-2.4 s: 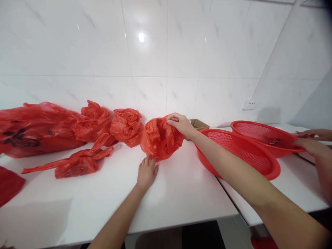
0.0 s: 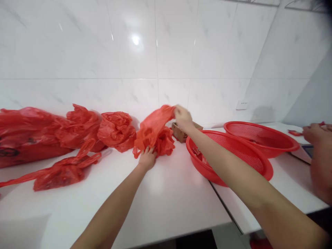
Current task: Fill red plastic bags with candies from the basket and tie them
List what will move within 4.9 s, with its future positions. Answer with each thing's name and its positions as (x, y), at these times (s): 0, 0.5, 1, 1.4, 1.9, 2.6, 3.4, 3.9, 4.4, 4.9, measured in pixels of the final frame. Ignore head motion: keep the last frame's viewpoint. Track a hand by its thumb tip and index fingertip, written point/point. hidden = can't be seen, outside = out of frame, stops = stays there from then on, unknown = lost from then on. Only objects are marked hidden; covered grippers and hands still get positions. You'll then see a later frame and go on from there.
red plastic bag: (156, 124) (177, 155) (156, 202) (141, 199) (158, 195) (159, 195) (180, 227) (175, 209) (170, 207) (177, 198)
red and gold candy packet: hidden hidden (197, 153) (197, 153) (197, 153) (197, 153) (197, 153) (200, 150) (202, 148) (177, 184)
red candy packet with white label: hidden hidden (206, 161) (206, 161) (206, 161) (206, 161) (206, 161) (204, 150) (202, 141) (167, 159)
right hand: (175, 112)/(173, 117) (189, 128)/(185, 135) unknown

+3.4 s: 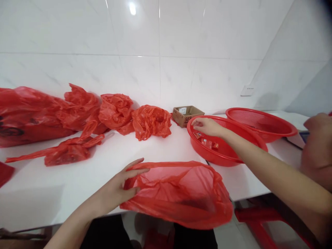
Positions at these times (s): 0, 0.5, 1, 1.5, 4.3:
red plastic bag: (179, 194) (175, 181) (170, 179) (177, 173) (171, 179)
red and gold candy packet: (198, 136) (200, 134) (202, 132) (177, 160) (165, 168)
red candy packet with white label: (206, 142) (204, 133) (203, 125) (168, 138) (164, 184)
left hand: (138, 187)/(150, 170) (144, 179)/(149, 164) (143, 179)/(147, 165) (156, 176)/(156, 159) (151, 192)/(150, 170)
right hand: (191, 128)/(190, 127) (283, 106)/(291, 115) (202, 124)/(202, 124) (177, 141)/(177, 141) (213, 139)/(213, 138)

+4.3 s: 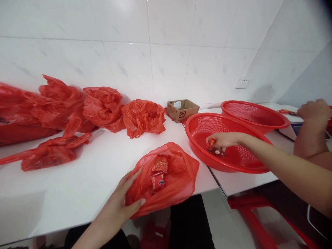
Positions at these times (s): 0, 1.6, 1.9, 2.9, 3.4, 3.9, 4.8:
red plastic basket: (229, 142) (229, 142) (229, 142) (236, 145) (239, 155) stops
red plastic bag: (163, 178) (157, 177) (159, 179) (156, 176) (156, 179) (142, 183) (129, 160)
dark red candy packet: (217, 150) (144, 185) (144, 185) (144, 185) (144, 185) hidden hidden
small red wrapped candy: (212, 142) hidden hidden (165, 179) (165, 179) hidden hidden
left hand: (141, 194)/(141, 170) (132, 192)/(127, 167) (136, 191)/(130, 166) (138, 177)/(130, 159) (129, 189)/(128, 185) (97, 161)/(100, 165) (72, 134)/(79, 116)
right hand: (207, 135)/(207, 133) (209, 146)/(208, 145) (208, 145)/(207, 146) (209, 180)/(192, 161) (184, 164)/(180, 152) unknown

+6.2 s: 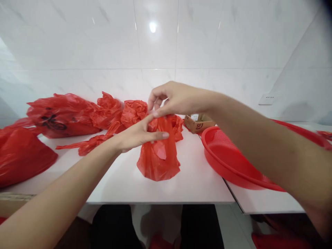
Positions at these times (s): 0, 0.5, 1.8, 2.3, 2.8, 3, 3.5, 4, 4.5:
red plastic bag: (158, 154) (154, 167) (161, 163) (162, 151) (163, 152) (164, 153) (163, 151) (162, 149) (166, 150)
left hand: (167, 135)/(165, 115) (160, 122)/(155, 136) (158, 139)/(160, 144) (145, 143)/(147, 149) (156, 144)/(156, 146) (156, 144)/(156, 145) (150, 143)/(150, 148) (142, 140)/(143, 145) (164, 143)/(165, 140)
right hand: (158, 105)/(159, 98) (168, 125)/(166, 120) (168, 134)/(169, 139) (174, 137)/(175, 140) (170, 146)/(171, 146) (171, 147)/(171, 146) (175, 141)/(178, 146) (180, 139)/(186, 144) (180, 139)/(186, 144)

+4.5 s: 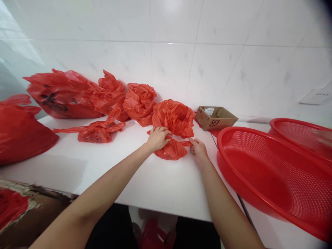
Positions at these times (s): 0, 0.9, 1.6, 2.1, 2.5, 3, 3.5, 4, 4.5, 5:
red plastic bag: (170, 149) (94, 149) (86, 142) stops
red plastic bag: hidden hidden hidden (155, 156) (164, 129) (157, 149) (156, 155) (169, 171) (165, 169) (171, 192)
left hand: (169, 139)/(171, 135) (93, 141)/(95, 136) (110, 146)/(116, 139) (153, 140)/(162, 150) (126, 138)/(124, 138) (146, 156)/(143, 150) (142, 161)/(136, 155) (144, 176)/(143, 171) (118, 177)/(126, 165) (136, 187)/(141, 181)
right hand: (189, 137)/(196, 143) (185, 138)/(189, 142) (188, 138)/(191, 133) (158, 186)/(155, 184) (186, 140)/(186, 139) (179, 147)/(182, 147) (185, 143)/(186, 141) (153, 189)/(151, 181) (216, 177)/(201, 169) (177, 191)/(171, 186)

